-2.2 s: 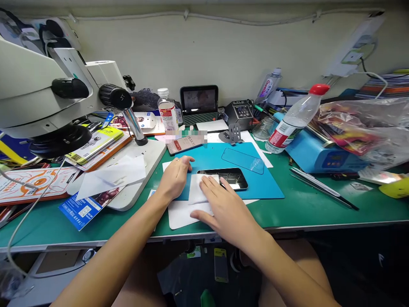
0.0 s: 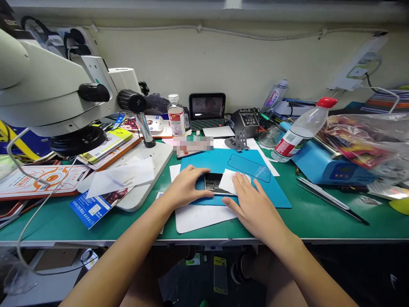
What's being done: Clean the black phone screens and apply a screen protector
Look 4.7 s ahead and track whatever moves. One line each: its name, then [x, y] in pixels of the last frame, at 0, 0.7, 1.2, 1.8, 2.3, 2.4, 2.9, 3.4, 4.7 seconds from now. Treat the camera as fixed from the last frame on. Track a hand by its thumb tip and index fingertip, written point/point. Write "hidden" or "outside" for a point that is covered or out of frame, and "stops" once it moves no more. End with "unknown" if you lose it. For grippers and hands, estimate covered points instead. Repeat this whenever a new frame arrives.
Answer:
white cleaning cloth: [232, 182] [233, 186] [219, 184] [210, 192] [213, 194] [209, 191] [230, 184] [239, 181] [207, 182]
left hand: [214, 193]/[212, 172] [214, 195]/[211, 175] [208, 186]/[211, 171] [196, 178]/[205, 172] [202, 180]/[209, 174] [202, 178]/[209, 173] [209, 184]/[210, 176] [215, 195]/[212, 176] [201, 169]/[207, 169]
right hand: [223, 201]/[233, 178] [223, 199]/[232, 180] [207, 202]/[219, 178] [195, 216]/[206, 185] [201, 224]/[208, 191] [199, 214]/[206, 185] [226, 202]/[228, 180] [231, 198]/[236, 178] [196, 206]/[205, 177]

